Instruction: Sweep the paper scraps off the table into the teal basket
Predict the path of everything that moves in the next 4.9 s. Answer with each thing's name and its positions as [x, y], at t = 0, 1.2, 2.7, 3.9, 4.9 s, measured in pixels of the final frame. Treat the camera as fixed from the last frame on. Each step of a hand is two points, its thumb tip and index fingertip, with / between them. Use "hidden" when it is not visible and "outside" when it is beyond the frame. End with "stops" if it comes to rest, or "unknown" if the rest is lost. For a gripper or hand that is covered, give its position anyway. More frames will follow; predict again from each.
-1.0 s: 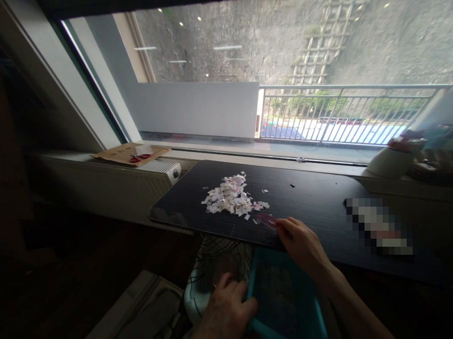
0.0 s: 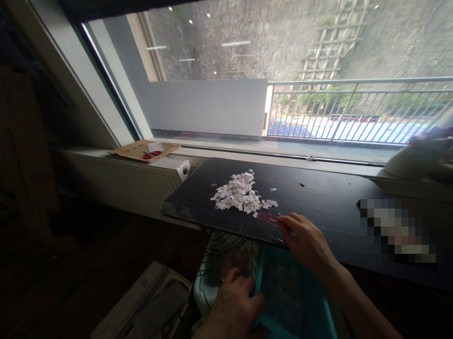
pink translucent plastic scraper: [269, 219] [280, 231] [275, 222] [279, 236] [279, 201]
teal plastic basket: [292, 296] [289, 298] [283, 290] [274, 285] [275, 286]
left hand: [265, 336]/[259, 312] [260, 314]/[255, 320] [254, 308]/[250, 311] [244, 309]/[240, 302] [242, 304]/[241, 301]
right hand: [280, 225]/[275, 225] [294, 236]/[288, 236] [287, 227]/[282, 227] [291, 240]/[286, 243] [290, 210]/[285, 209]

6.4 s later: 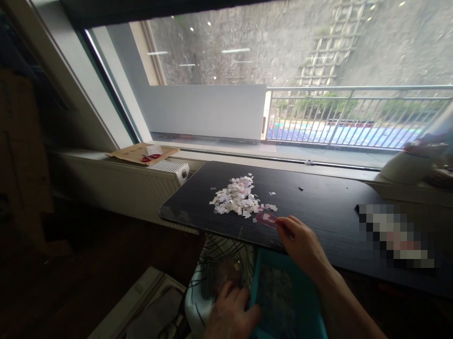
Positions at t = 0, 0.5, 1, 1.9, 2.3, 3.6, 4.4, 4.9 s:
pink translucent plastic scraper: [267, 219] [265, 216] [268, 228] [280, 220] [277, 218] [281, 209] [278, 196] [286, 215]
teal plastic basket: [287, 297] [286, 297] [290, 298] [279, 296] [279, 297] [274, 294] [276, 295] [278, 296]
left hand: [254, 313]/[252, 317] [256, 314]/[253, 317] [265, 322]/[256, 317] [245, 327]/[244, 313] [240, 328]/[245, 317] [240, 323]/[243, 313] unknown
right hand: [279, 224]/[273, 223] [277, 223]/[271, 221] [279, 238]/[274, 235] [294, 231]/[289, 229] [292, 226]/[286, 225] [293, 214]/[288, 212] [287, 201]/[282, 201] [295, 223]/[292, 222]

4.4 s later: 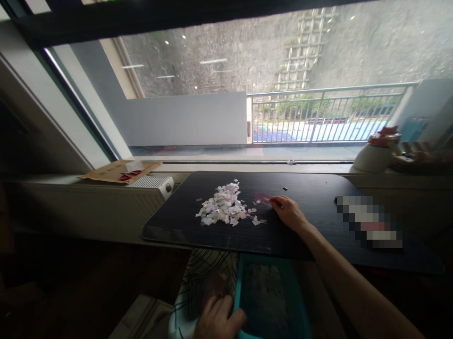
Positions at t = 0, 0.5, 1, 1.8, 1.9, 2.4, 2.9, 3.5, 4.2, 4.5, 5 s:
pink translucent plastic scraper: [264, 199] [272, 217] [275, 224] [272, 225] [270, 224] [266, 226] [269, 225] [284, 238] [280, 237] [260, 231] [237, 251]
teal plastic basket: [271, 301] [273, 301] [273, 304] [274, 303] [274, 304] [275, 305] [276, 304] [268, 297] [271, 298] [274, 300] [279, 310]
right hand: [273, 203]/[269, 203] [282, 224]/[280, 223] [283, 226]/[280, 227] [282, 227]/[280, 229] [280, 228]/[278, 228] [276, 230]/[273, 230] [280, 228]/[277, 229] [295, 244]/[295, 247] [292, 247]/[289, 247] [272, 239]/[272, 243] [254, 256]/[252, 261]

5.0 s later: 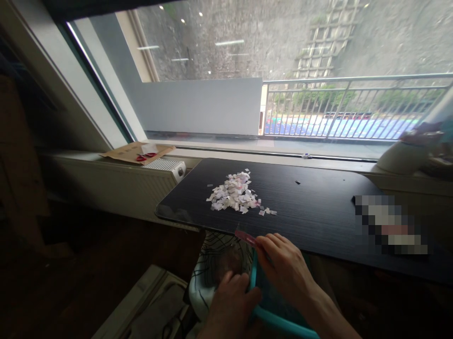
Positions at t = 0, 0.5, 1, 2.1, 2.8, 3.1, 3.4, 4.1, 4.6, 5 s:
pink translucent plastic scraper: [246, 236] [274, 217] [270, 220] [273, 218] [275, 223] [262, 217] [281, 212] [283, 214] [271, 210] [264, 216]
teal plastic basket: [282, 296] [281, 287] stops
left hand: [257, 324]/[256, 307] [247, 316]/[251, 308] [245, 317]/[250, 307] [244, 314]/[248, 306] [244, 314]/[250, 307] [245, 315]/[250, 307] [246, 314]/[250, 306] [245, 315]/[249, 306] [245, 314]/[250, 307] [249, 318]/[251, 307]
right hand: [263, 243]/[260, 248] [284, 226]/[280, 227] [284, 228]/[280, 230] [285, 225]/[281, 227] [286, 226]/[281, 227] [276, 222]/[271, 223] [295, 220]/[292, 221] [294, 219]/[293, 223] [281, 217]/[280, 222] [275, 224]/[273, 229]

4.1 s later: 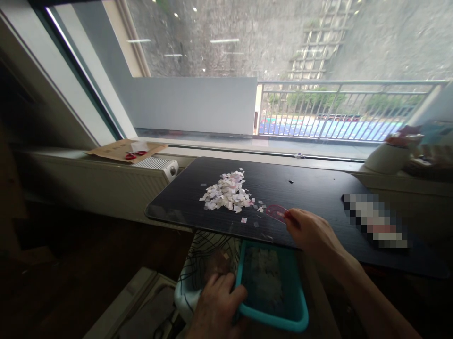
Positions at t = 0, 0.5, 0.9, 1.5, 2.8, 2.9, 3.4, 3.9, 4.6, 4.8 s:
pink translucent plastic scraper: [276, 213] [264, 209] [257, 216] [249, 234] [266, 213] [263, 207] [268, 224] [272, 225] [263, 230] [268, 237]
teal plastic basket: [270, 284] [272, 285] [273, 285] [274, 287] [268, 281] [266, 282] [265, 281] [263, 279] [259, 276] [261, 276]
left hand: [238, 315]/[242, 306] [238, 314]/[243, 306] [242, 318]/[244, 306] [244, 318]/[245, 305] [235, 312]/[239, 304] [234, 312]/[239, 304] [234, 310]/[237, 303] [233, 309]/[236, 302] [235, 306]/[232, 299] [233, 305]/[234, 298]
right hand: [286, 218]/[285, 222] [274, 216]/[273, 221] [268, 223]/[266, 228] [267, 239]/[263, 242] [278, 216]/[273, 217] [277, 214]/[271, 214] [280, 226]/[275, 227] [285, 232]/[280, 234] [278, 232]/[273, 235] [283, 238]/[278, 242]

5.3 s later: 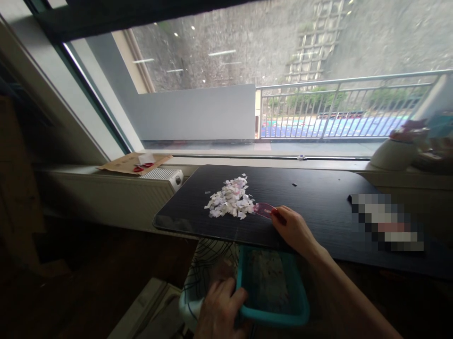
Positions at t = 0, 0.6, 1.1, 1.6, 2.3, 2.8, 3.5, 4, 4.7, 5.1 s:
pink translucent plastic scraper: [264, 210] [264, 214] [263, 219] [265, 230] [268, 240] [270, 246] [266, 215] [271, 211] [283, 223] [277, 226]
right hand: [274, 216]/[273, 221] [273, 217]/[271, 220] [271, 219]/[269, 224] [276, 231]/[273, 235] [282, 241]/[280, 247] [281, 247]/[284, 258] [272, 216]/[273, 223] [281, 218]/[280, 223] [291, 229]/[287, 230] [286, 231]/[282, 235]

